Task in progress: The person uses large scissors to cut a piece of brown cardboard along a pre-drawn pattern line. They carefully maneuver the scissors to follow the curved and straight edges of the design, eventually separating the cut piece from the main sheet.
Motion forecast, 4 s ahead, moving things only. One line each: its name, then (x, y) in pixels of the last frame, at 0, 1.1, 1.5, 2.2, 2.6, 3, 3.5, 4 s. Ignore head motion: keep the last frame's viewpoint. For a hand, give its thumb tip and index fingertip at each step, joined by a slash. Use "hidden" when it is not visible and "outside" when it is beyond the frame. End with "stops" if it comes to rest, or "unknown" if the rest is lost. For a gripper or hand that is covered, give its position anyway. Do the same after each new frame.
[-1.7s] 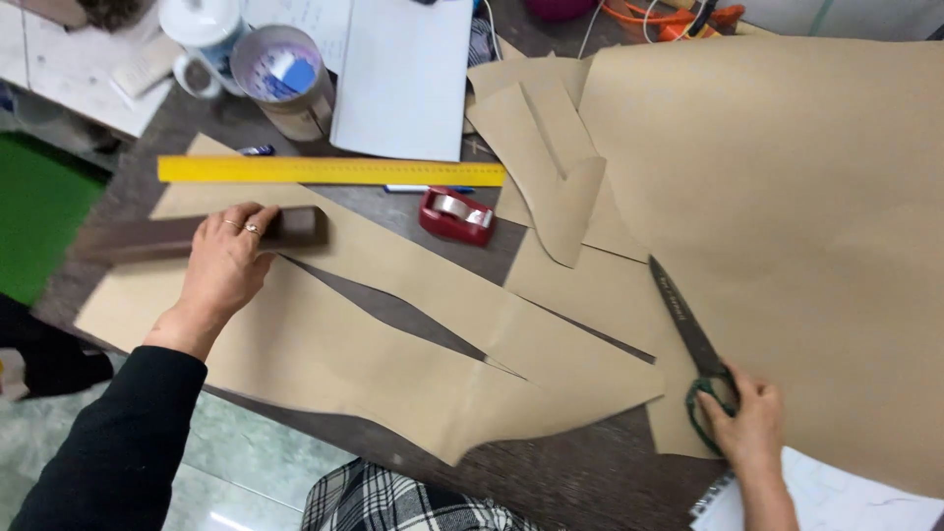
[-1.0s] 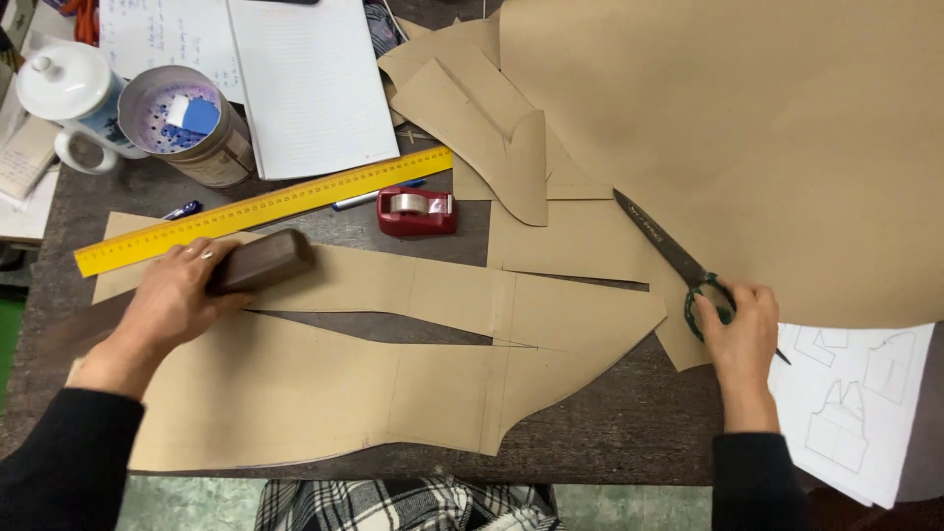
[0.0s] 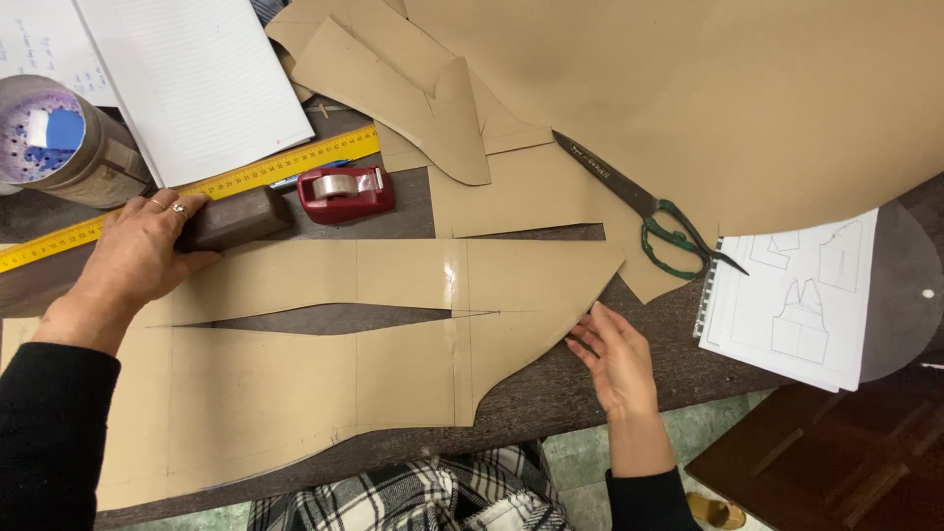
long dark wooden block: (145, 248) (172, 293) (134, 255) (153, 235) stops
large brown cardboard pattern with a dart slit: (302, 354) (420, 361) (411, 362) (412, 363) (324, 349) (295, 362) (289, 367) (300, 364)
blue pen: (307, 176) (307, 176) (288, 177) (310, 171) stops
left hand: (214, 257)/(203, 200) (249, 291)/(238, 230) (203, 259)/(206, 188) (274, 300)/(263, 281) (138, 277)/(141, 265) unknown
right hand: (596, 308)/(589, 304) (635, 330)/(633, 318) (605, 368)/(603, 389) (633, 352)/(630, 344) (596, 336)/(596, 355) (559, 299)/(547, 293) (546, 303)/(542, 302) (575, 268)/(581, 278)

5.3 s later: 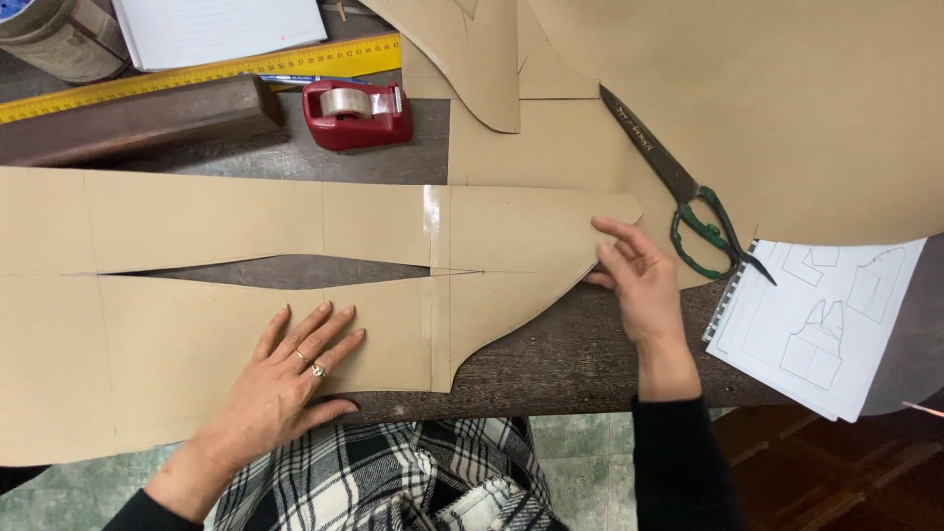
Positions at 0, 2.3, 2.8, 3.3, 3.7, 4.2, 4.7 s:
large brown cardboard pattern with a dart slit: (273, 307) (196, 312) (187, 316) (198, 308) (224, 311) (224, 301) (233, 291)
left hand: (356, 411)/(361, 331) outside (7, 196)/(17, 180) (38, 203)/(17, 194) (215, 231)/(215, 207) (470, 253)/(476, 231) (484, 248)/(472, 245)
right hand: (604, 244)/(601, 221) (556, 281)/(550, 273) (515, 307)/(518, 312) (542, 322)/(540, 307) (576, 322)/(579, 301) (598, 313)/(604, 295) (560, 303)/(577, 281)

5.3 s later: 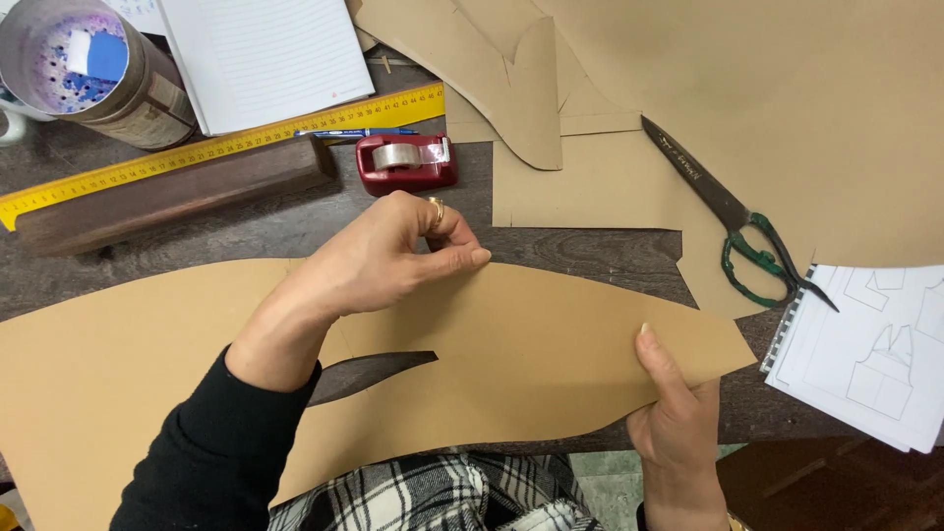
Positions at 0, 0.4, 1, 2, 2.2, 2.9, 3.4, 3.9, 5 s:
large brown cardboard pattern with a dart slit: (325, 354) (322, 353) (331, 357) (311, 354) (311, 353) (341, 373) (332, 351) (327, 354) (308, 353)
left hand: (484, 252)/(464, 278) (479, 255)/(466, 277) (499, 265)/(491, 279) (577, 310)/(559, 319) (587, 316)/(576, 323) (538, 287)/(519, 300) (476, 262)/(459, 281) (461, 249)/(447, 271) (536, 297)/(526, 296)
right hand: (648, 334)/(669, 299) (649, 342)/(676, 310) (653, 368)/(684, 351) (638, 375)/(659, 365) (629, 373)/(647, 362) (648, 363)/(666, 343) (675, 346)/(699, 320) (675, 341)/(705, 314) (718, 335)/(735, 285)

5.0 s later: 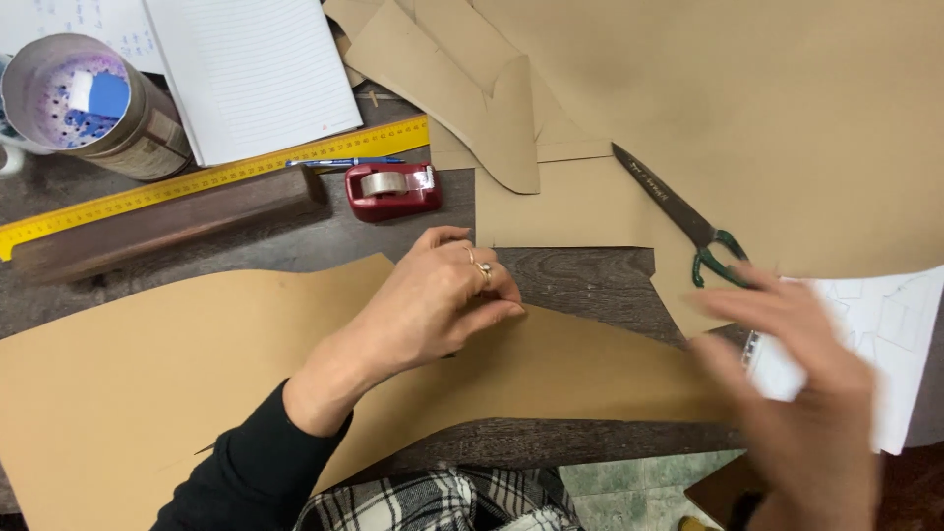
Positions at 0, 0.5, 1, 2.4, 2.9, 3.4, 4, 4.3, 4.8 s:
large brown cardboard pattern with a dart slit: (302, 369) (301, 366) (296, 371) (264, 372) (260, 386) (271, 386) (278, 382) (278, 385) (297, 369)
left hand: (518, 310)/(510, 310) (510, 310)/(500, 310) (476, 292)/(459, 300) (54, 406)/(57, 381) (253, 530)/(284, 464) (321, 496)/(335, 446) (327, 488)/(341, 440) (332, 487)/(340, 442) (334, 488)/(318, 427)
right hand: (686, 342)/(697, 294) (576, 331)/(579, 328) (656, 349)/(649, 340) (621, 323)/(620, 310) (572, 272)/(551, 251) (594, 255)/(600, 224) (542, 297)/(558, 300) (542, 295)/(554, 301) (579, 301)/(585, 309)

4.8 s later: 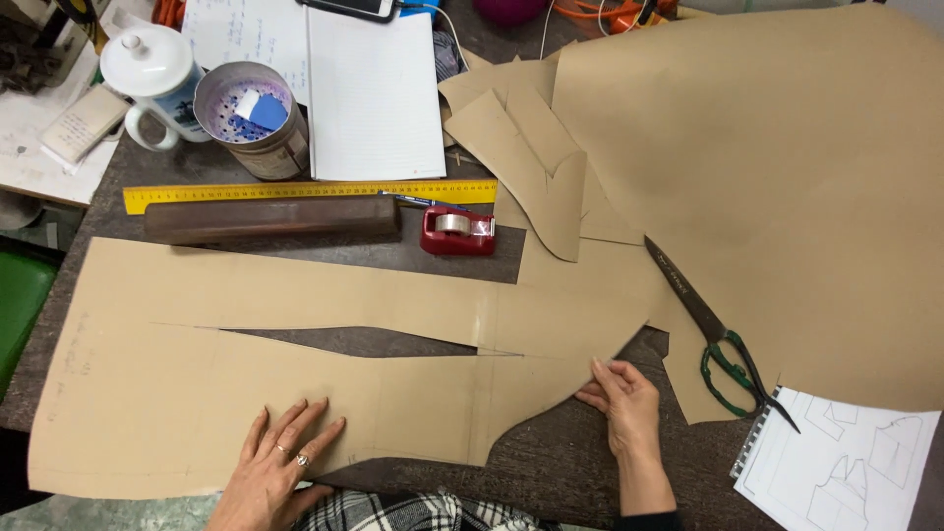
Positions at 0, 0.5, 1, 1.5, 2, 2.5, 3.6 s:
large brown cardboard pattern with a dart slit: (325, 369) (333, 372) (345, 368) (327, 378) (307, 382) (342, 377) (342, 377)
left hand: (331, 490)/(340, 420) (341, 479)/(342, 415) (358, 500)/(364, 417) (160, 485)/(205, 448) (89, 306)/(85, 280) (315, 275)/(319, 242) (469, 248)/(466, 209)
right hand: (593, 363)/(598, 372) (615, 366)/(616, 362) (630, 339)/(666, 320) (648, 347)/(641, 328) (635, 381)/(641, 402) (613, 345)/(620, 340) (474, 226)/(489, 229)

